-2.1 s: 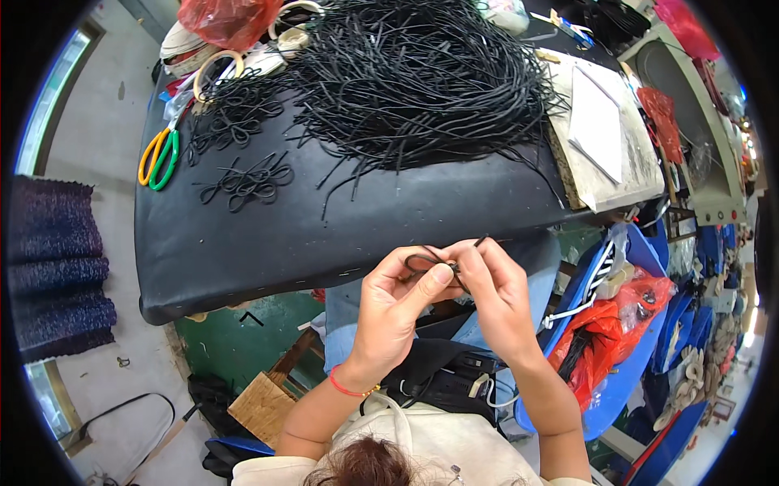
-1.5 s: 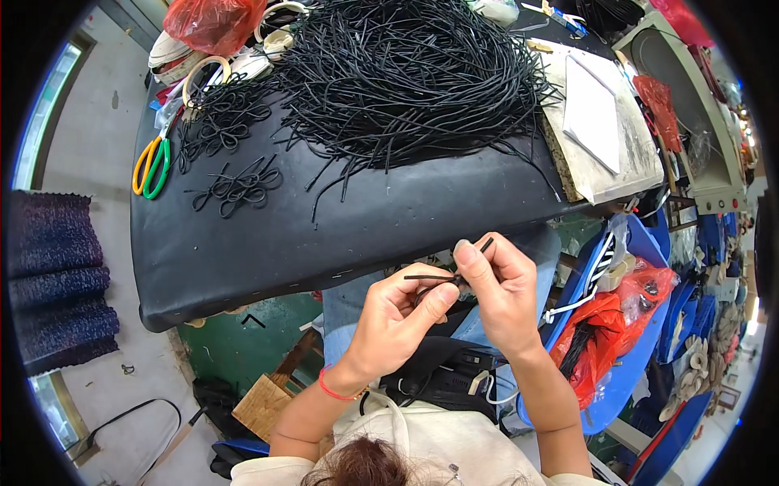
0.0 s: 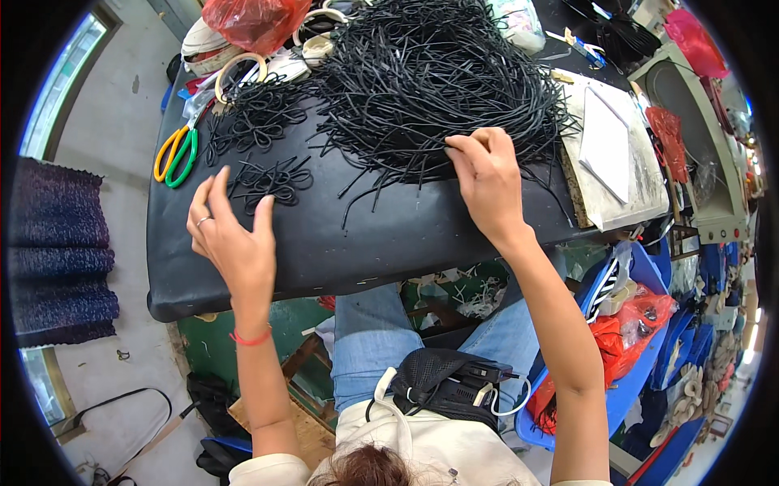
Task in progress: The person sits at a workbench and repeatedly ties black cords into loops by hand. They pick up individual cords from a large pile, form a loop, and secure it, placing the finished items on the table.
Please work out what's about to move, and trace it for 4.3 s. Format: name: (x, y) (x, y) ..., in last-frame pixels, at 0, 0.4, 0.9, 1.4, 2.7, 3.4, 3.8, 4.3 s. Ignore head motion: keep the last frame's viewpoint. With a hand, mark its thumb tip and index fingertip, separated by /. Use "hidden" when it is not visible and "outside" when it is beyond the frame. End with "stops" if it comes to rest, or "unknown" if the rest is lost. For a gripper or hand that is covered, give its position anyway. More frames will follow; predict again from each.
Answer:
black cord: (448, 146) (448, 247) (437, 240) (419, 259) (451, 263) (446, 281) (472, 296) (457, 298)
left hand: (260, 196)/(228, 174) (413, 270)/(422, 261) (433, 247)/(447, 241) (411, 239)/(423, 239) (438, 266)/(444, 256) (450, 292)/(439, 270) (465, 311)/(463, 297) (454, 307)/(454, 305)
right hand: (457, 151)/(459, 140) (481, 250)/(476, 229) (464, 264)/(456, 237) (473, 269)/(477, 256) (459, 290)/(447, 278) (460, 274)/(455, 267) (472, 253)/(469, 261) (464, 278)/(465, 293)

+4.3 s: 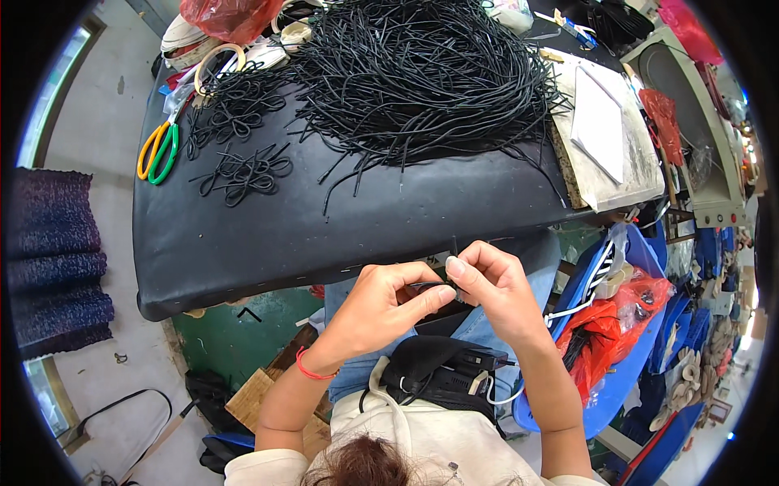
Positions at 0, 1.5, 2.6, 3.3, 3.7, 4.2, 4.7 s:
black cord: (447, 283) (437, 250) (425, 248) (432, 243) stops
left hand: (444, 293)/(444, 291) (417, 251)/(433, 256) (421, 251)/(419, 253) (420, 240)/(431, 227) (416, 238)/(431, 227) (424, 249)/(428, 237) (421, 243)/(424, 240)
right hand: (452, 261)/(455, 278) (468, 233)/(444, 247) (432, 252)/(433, 244) (450, 245)/(436, 244) (481, 230)/(457, 227) (446, 252)/(439, 241) (448, 246)/(438, 242)

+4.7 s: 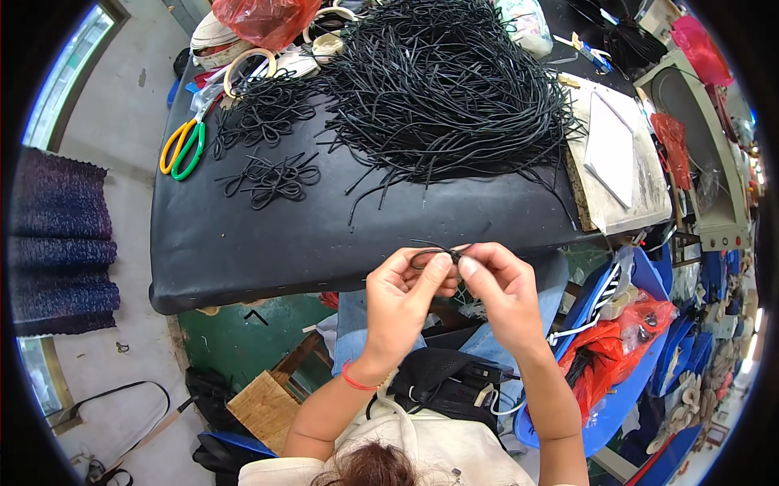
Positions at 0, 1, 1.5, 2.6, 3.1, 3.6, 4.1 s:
black cord: (454, 255) (462, 281) (458, 265) hidden hidden hidden hidden
black cord: hidden hidden hidden (451, 160) (416, 227) (433, 241) (397, 258)
left hand: (441, 258)/(444, 255) (454, 279)/(462, 275) (442, 261)/(451, 255) (270, 181)/(251, 163) (391, 244)/(400, 228) (422, 250)/(438, 245) (384, 238)/(395, 233)
right hand: (467, 262)/(457, 258) (473, 263)/(463, 258) (476, 262)/(462, 264) (460, 170)/(459, 160) (449, 235)/(436, 215) (457, 255)/(452, 237) (459, 263)/(459, 247)

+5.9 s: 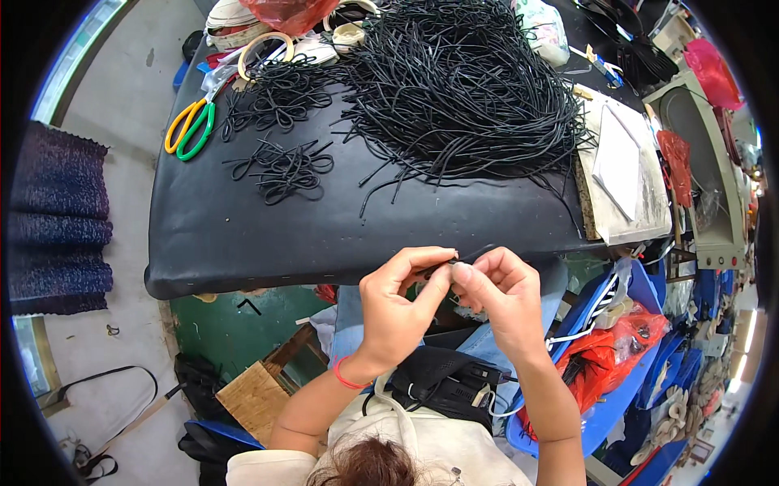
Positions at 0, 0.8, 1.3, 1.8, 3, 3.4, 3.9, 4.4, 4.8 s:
black cord: (455, 261) (473, 287) (462, 301) (464, 290) (457, 262) (470, 283) (475, 300) (465, 261) (474, 275)
left hand: (447, 271)/(443, 249) (467, 300)/(464, 288) (460, 315)/(451, 308) (456, 309)/(462, 297) (448, 256)/(452, 255) (462, 273)/(473, 278) (468, 293)/(475, 300) (455, 263)/(461, 255) (472, 283)/(472, 278)
right hand: (458, 272)/(463, 272) (481, 245)/(476, 257) (462, 274)/(471, 298) (474, 253)/(481, 284) (467, 281)/(460, 269) (493, 271)/(487, 250) (493, 257)/(475, 276) (501, 259)/(474, 264) (489, 264)/(483, 275)

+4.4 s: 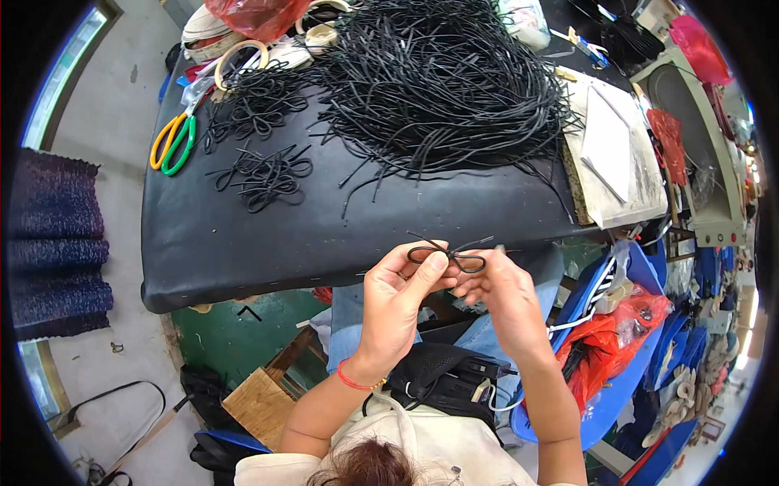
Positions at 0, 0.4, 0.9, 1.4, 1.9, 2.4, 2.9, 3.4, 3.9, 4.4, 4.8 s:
black cord: (450, 255) (461, 269) (460, 265) hidden hidden hidden hidden hidden hidden hidden hidden
black cord: hidden hidden hidden hidden (448, 233) (419, 230) (390, 246) (432, 247) (445, 261) (445, 260) (440, 253)
left hand: (440, 259)/(446, 249) (459, 278)/(460, 272) (438, 269)/(445, 258) (284, 193)/(266, 174) (414, 254)/(419, 240) (421, 243)/(429, 237) (380, 222)/(399, 226) (425, 258)/(435, 254) (431, 268)/(442, 248) (431, 264)/(437, 251) (432, 267)/(429, 248)
right hand: (488, 251)/(461, 258) (475, 257)/(471, 269) (507, 241)/(465, 257) (459, 180)/(450, 165) (489, 225)/(490, 209) (444, 240)/(430, 222) (448, 260)/(448, 241) (449, 259)/(450, 243) (462, 269)/(457, 258) (456, 290)/(441, 281) (445, 269)/(452, 267)

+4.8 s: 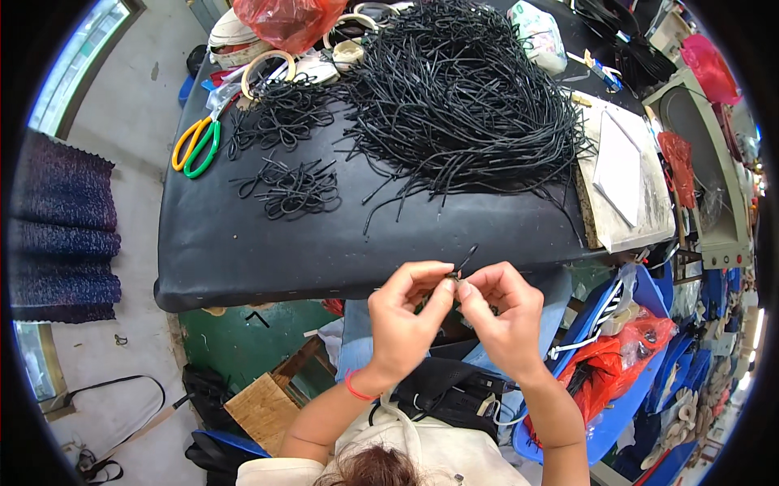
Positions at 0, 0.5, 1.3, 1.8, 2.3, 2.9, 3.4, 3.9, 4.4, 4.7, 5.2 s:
black cord: (458, 272) (465, 304) (480, 303) (477, 291) (485, 288) (473, 284) (467, 282) (477, 293) (474, 279) (470, 280) (471, 285)
left hand: (449, 285)/(447, 267) (460, 315)/(457, 278) (470, 314)/(472, 309) (471, 307)/(474, 286) (479, 316)/(477, 308) (468, 297)/(469, 283) (471, 292)/(479, 286) (473, 298)/(477, 293) (469, 288)/(465, 284) (466, 282)/(464, 285) (456, 284)/(459, 280)
right hand: (461, 288)/(468, 286) (467, 276)/(467, 279) (485, 257)/(487, 284) (490, 270)/(482, 276) (475, 278)/(479, 284) (489, 275)/(478, 284) (484, 276)/(477, 270) (495, 261)/(485, 260) (487, 290)/(480, 280) (489, 284)/(473, 278) (481, 269)/(477, 275)

